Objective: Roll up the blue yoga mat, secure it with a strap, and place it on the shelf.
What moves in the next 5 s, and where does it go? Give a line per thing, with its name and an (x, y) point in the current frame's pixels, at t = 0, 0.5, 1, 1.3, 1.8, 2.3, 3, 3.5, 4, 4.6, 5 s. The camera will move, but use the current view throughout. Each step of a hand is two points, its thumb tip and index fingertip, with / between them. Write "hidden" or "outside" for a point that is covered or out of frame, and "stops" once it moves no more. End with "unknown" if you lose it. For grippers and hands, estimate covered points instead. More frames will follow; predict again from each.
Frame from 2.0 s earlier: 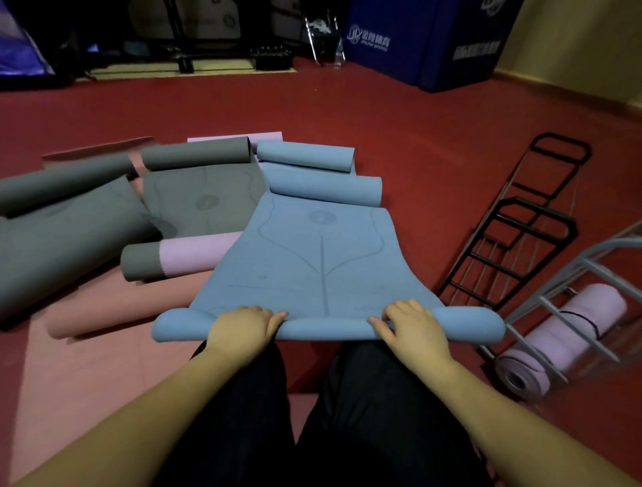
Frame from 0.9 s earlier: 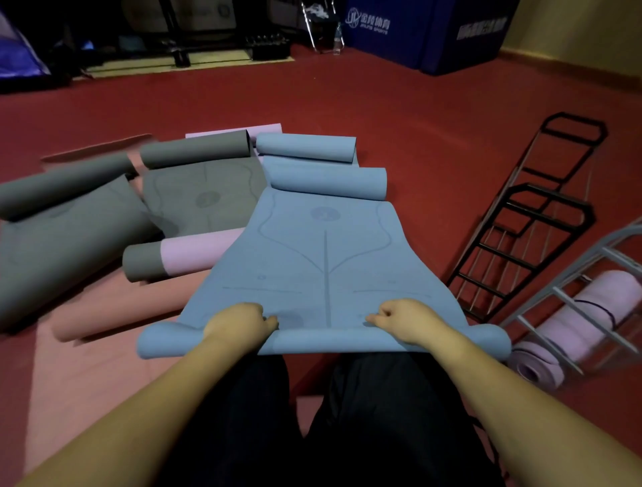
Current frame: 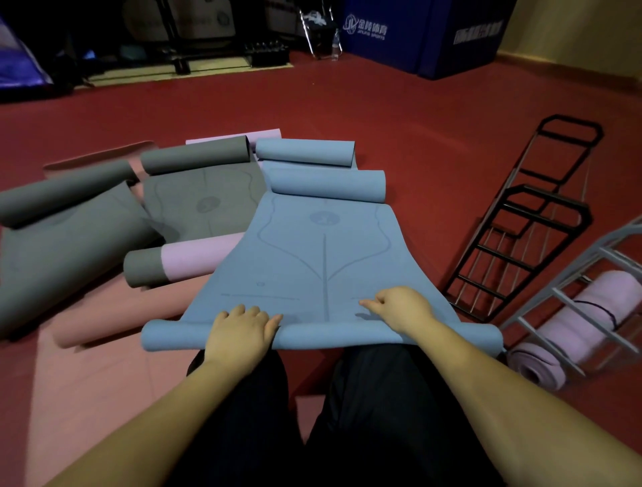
left hand: (258, 338)/(260, 328) (275, 296)/(265, 315) (273, 293)/(256, 316) (266, 307)/(259, 315) (272, 311)/(258, 322) (272, 298)/(254, 321) (275, 278)/(257, 303) (264, 312)/(249, 317) (267, 291)/(251, 315) (269, 292)/(261, 311) (269, 285)/(257, 302)
right hand: (362, 299)/(387, 315) (384, 314)/(396, 330) (376, 293)/(382, 303) (376, 313)/(387, 321) (378, 319)/(392, 328) (378, 295)/(387, 311) (381, 287)/(392, 303) (371, 310)/(379, 318) (370, 310)/(383, 314) (381, 289)/(394, 313) (378, 292)/(390, 310)

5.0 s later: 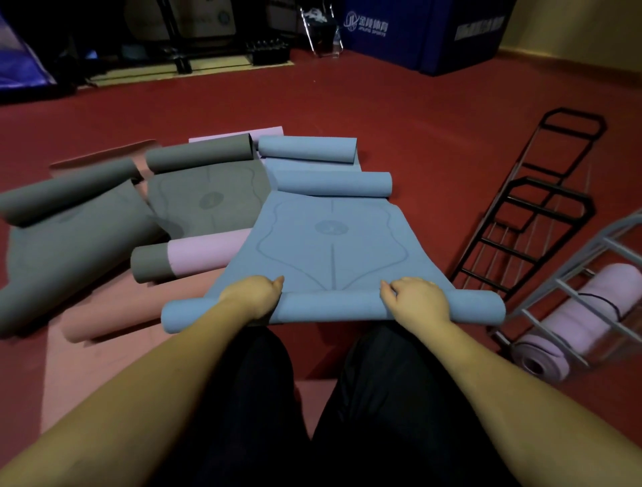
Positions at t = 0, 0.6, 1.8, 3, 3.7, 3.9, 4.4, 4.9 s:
left hand: (277, 276)/(266, 293) (270, 275)/(258, 291) (271, 275)/(264, 274) (285, 277)/(266, 303) (270, 277)/(259, 291) (280, 294)/(256, 311) (285, 279)/(265, 302) (285, 275)/(265, 281)
right hand: (384, 282)/(397, 300) (375, 287)/(386, 289) (374, 279)/(389, 292) (383, 296)/(393, 300) (373, 284)/(389, 288) (368, 283)/(378, 285) (374, 276)/(392, 293) (372, 277)/(391, 291)

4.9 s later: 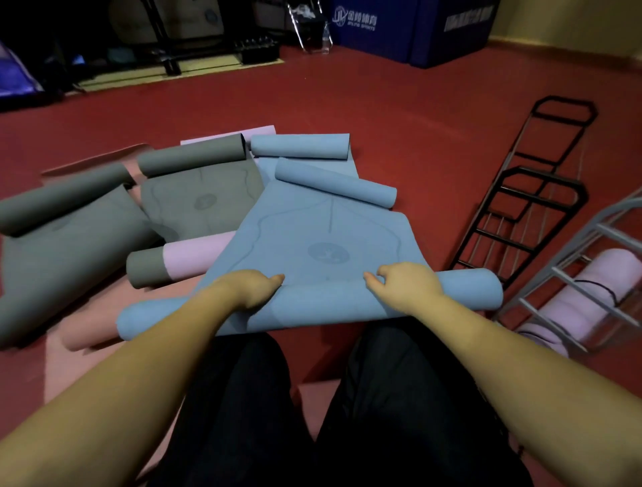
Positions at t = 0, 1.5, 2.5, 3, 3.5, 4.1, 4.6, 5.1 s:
blue yoga mat: (323, 275) (317, 275) (327, 277) (323, 275) (336, 288) (327, 294) (323, 295) (325, 312)
left hand: (280, 274)/(260, 281) (289, 274)/(272, 279) (294, 273)/(273, 295) (293, 266)/(271, 278) (289, 290)/(268, 306) (293, 269)/(277, 293) (294, 264)/(273, 277) (288, 275)/(275, 290)
right hand: (366, 273)/(387, 286) (364, 273)/(384, 286) (356, 268)/(372, 280) (358, 270)/(377, 280) (353, 275)/(371, 276) (354, 277)/(374, 286) (353, 270)/(371, 275) (349, 277)/(366, 281)

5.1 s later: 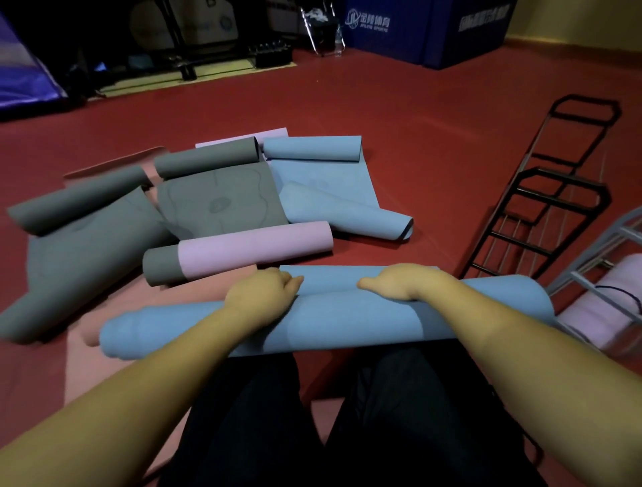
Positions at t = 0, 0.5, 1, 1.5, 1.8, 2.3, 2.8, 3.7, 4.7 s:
blue yoga mat: (336, 313) (336, 305) (330, 297) (331, 296) (330, 302) (330, 319) (324, 310) (328, 303) (319, 308)
left hand: (300, 276)/(287, 291) (308, 276)/(288, 298) (309, 268)/(293, 277) (310, 278)/(285, 286) (308, 270)/(283, 288) (305, 277)/(281, 292) (311, 274)/(295, 276) (303, 271)/(276, 288) (304, 284)/(295, 299)
right hand: (361, 279)/(378, 283) (359, 255)/(376, 276) (372, 275)/(386, 274) (363, 260)/(381, 271) (365, 260)/(385, 270) (360, 264)/(379, 282) (365, 278)/(386, 280) (356, 260)/(369, 268) (367, 280)/(388, 282)

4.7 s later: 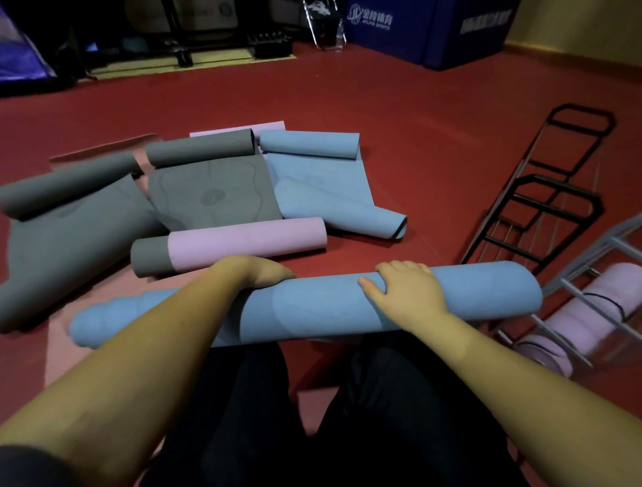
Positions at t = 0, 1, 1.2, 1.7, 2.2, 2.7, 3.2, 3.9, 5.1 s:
blue yoga mat: (313, 307) (318, 303) (317, 319) (313, 312) (309, 306) (315, 297) (310, 324) (312, 306) (313, 318)
left hand: (298, 283)/(288, 297) (294, 266)/(269, 287) (287, 275)/(260, 298) (293, 273)/(277, 274) (290, 256)/(276, 268) (301, 329)/(301, 262) (284, 360)/(290, 307) (298, 308)/(297, 287) (295, 359)/(292, 299)
right hand: (363, 282)/(384, 283) (354, 258)/(376, 269) (351, 270)/(365, 278) (364, 251)/(388, 274) (366, 266)/(376, 274) (359, 255)/(377, 270) (345, 282)/(354, 294) (364, 268)/(377, 272) (343, 269)/(356, 278)

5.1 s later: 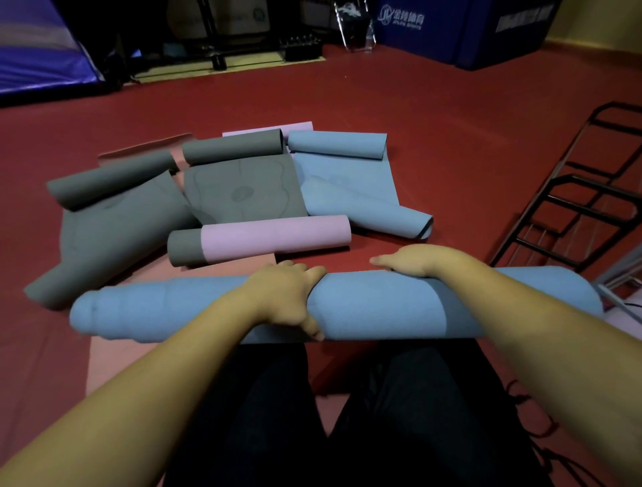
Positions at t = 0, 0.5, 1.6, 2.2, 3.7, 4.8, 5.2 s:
blue yoga mat: (339, 305) (336, 291) (338, 297) (335, 293) (338, 308) (341, 285) (343, 310)
left hand: (322, 341)/(320, 286) (318, 300)/(327, 278) (324, 333)/(327, 267) (320, 306)/(332, 281) (314, 349)/(318, 280) (307, 333)/(316, 264) (315, 349)/(318, 275)
right hand: (370, 261)/(381, 271) (398, 265)/(409, 260) (384, 258)/(399, 274) (392, 263)/(405, 264) (370, 261)/(381, 278) (355, 245)/(378, 254) (360, 264)/(373, 269)

